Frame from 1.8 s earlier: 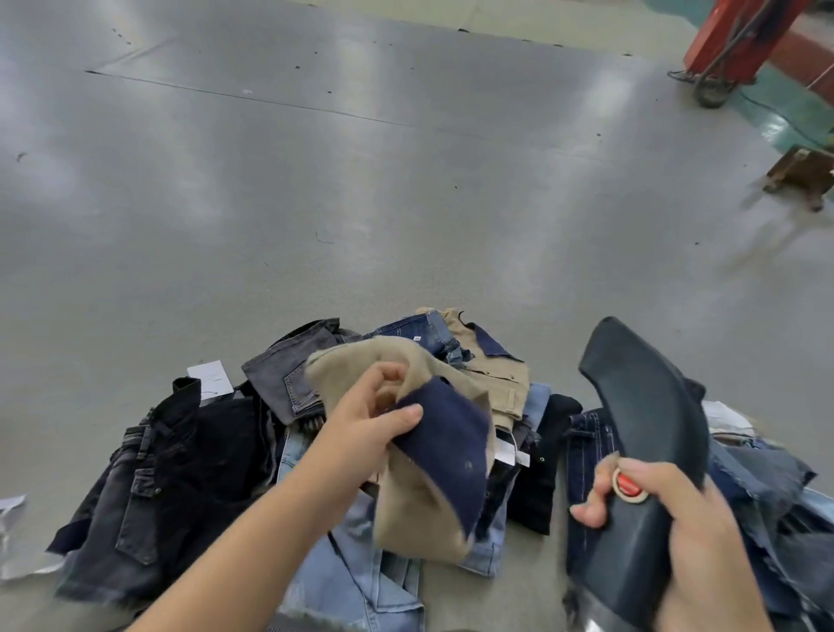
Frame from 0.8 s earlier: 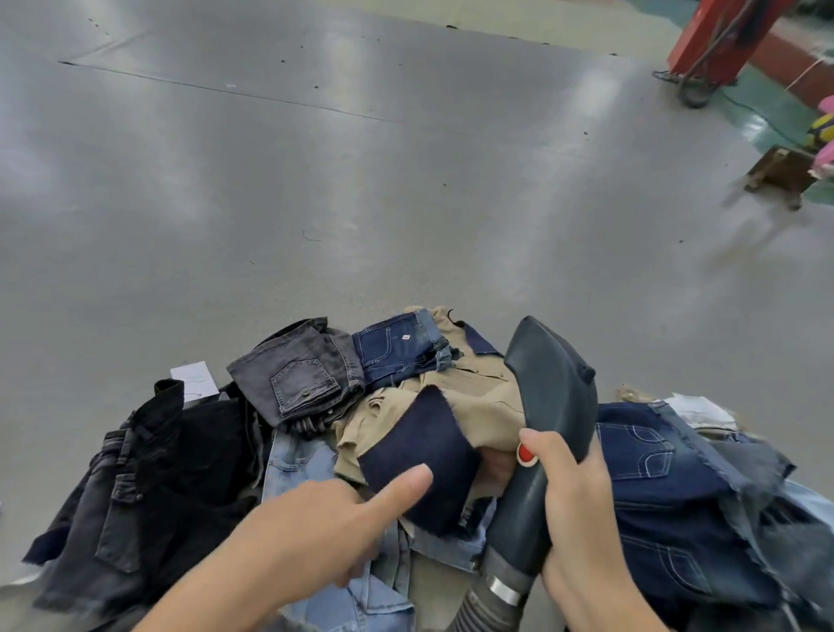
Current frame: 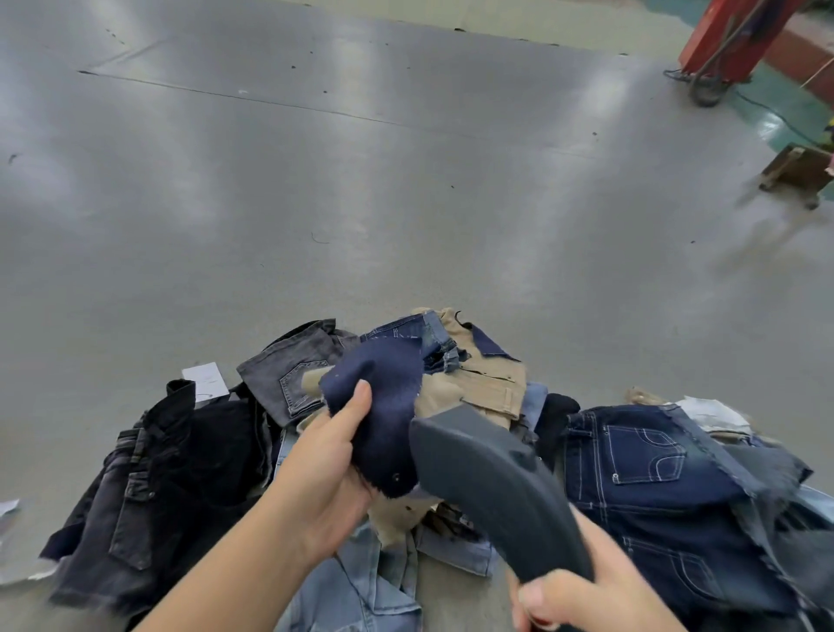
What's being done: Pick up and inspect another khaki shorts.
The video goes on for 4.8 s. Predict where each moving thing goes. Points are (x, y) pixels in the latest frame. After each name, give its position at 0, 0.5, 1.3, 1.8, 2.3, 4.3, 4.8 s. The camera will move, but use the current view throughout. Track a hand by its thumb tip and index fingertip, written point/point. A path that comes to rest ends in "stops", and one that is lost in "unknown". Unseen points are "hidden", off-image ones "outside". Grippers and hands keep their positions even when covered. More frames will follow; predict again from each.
khaki shorts with navy trim: (391, 437) (433, 491) (420, 498) (404, 482) (386, 470) (403, 474) (385, 490)
dark handheld steamer with red button: (511, 506) (594, 459) (606, 452) (618, 454) (587, 451) hidden hidden
left hand: (367, 381)/(388, 374) (421, 469)/(421, 447) (350, 389)/(431, 413) (350, 412)/(353, 395) (463, 445)/(412, 481) (407, 418)/(410, 393) (368, 415)/(377, 417)
right hand: (533, 629)/(479, 474) (575, 514)/(575, 513) (571, 488)/(561, 473) (583, 506)/(580, 493) (539, 528)/(530, 444) unknown

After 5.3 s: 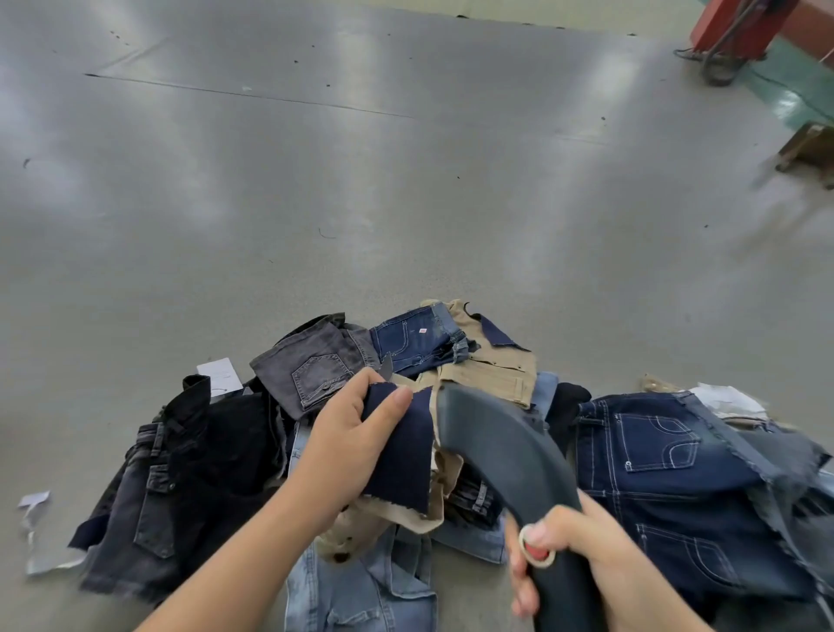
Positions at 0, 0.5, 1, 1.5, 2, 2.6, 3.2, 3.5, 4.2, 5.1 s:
khaki shorts with navy trim: (401, 469) (386, 491) (376, 479) (401, 470) (403, 477) (399, 478) (425, 431) (418, 436) (420, 424) (445, 440)
dark handheld steamer with red button: (528, 482) (501, 503) (492, 506) (570, 435) (501, 481) (499, 479) (650, 425) (622, 427) (610, 424) (596, 424)
left hand: (406, 386)/(391, 412) (405, 377)/(400, 403) (375, 349)/(388, 376) (373, 364)/(401, 372) (381, 373)/(390, 382) (372, 370)/(388, 373) (336, 370)/(333, 359) (392, 442)/(389, 420) (427, 392)/(437, 378) (423, 376)/(447, 385)
right hand: (507, 437)/(469, 405) outside/(457, 543) (517, 630)/(451, 529) (554, 516)/(547, 495) (479, 582)/(454, 510) (473, 570)/(449, 491) (619, 485)/(605, 453) (593, 490)/(586, 477) (583, 490)/(561, 447) (573, 496)/(545, 400)

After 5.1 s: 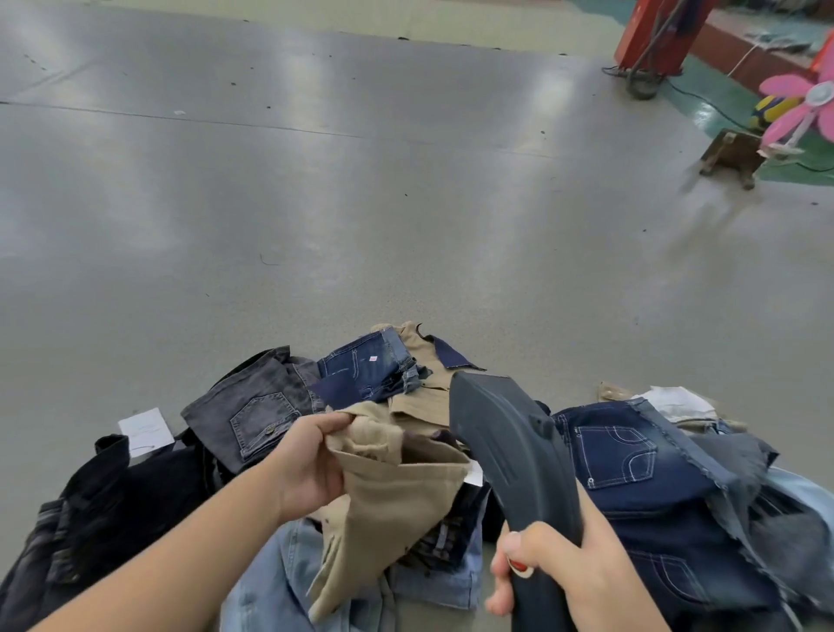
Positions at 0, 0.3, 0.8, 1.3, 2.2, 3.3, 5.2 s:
khaki shorts with navy trim: (384, 493) (385, 499) (358, 425) (374, 504) (384, 470) (362, 472) (314, 468)
dark handheld steamer with red button: (528, 480) (506, 487) (448, 529) (499, 512) (578, 494) (583, 489) (416, 567)
left hand: (357, 421)/(385, 428) (365, 479)/(400, 439) (383, 520)/(404, 462) (362, 527)/(381, 483) (344, 504)/(344, 519) (420, 415)/(435, 431) (262, 399)/(330, 387)
right hand: (504, 577)/(475, 453) (477, 577)/(459, 453) (425, 615)/(419, 472) outside/(446, 520) (544, 556)/(536, 514) (526, 523)/(545, 494) (380, 609)/(382, 509)

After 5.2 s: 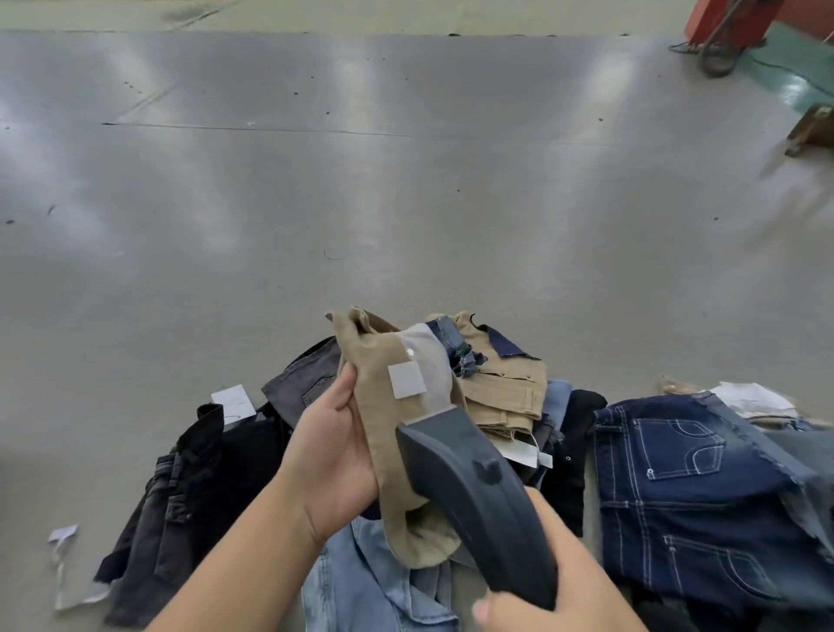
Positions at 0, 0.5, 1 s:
khaki shorts with navy trim: (397, 424) (437, 445) (419, 508)
dark handheld steamer with red button: (489, 508) (589, 461) (597, 461)
left hand: (355, 363)/(409, 356) (416, 378)/(452, 388) (400, 459)/(446, 435)
right hand: (459, 540)/(458, 459) outside/(528, 491) (566, 572)/(553, 503)

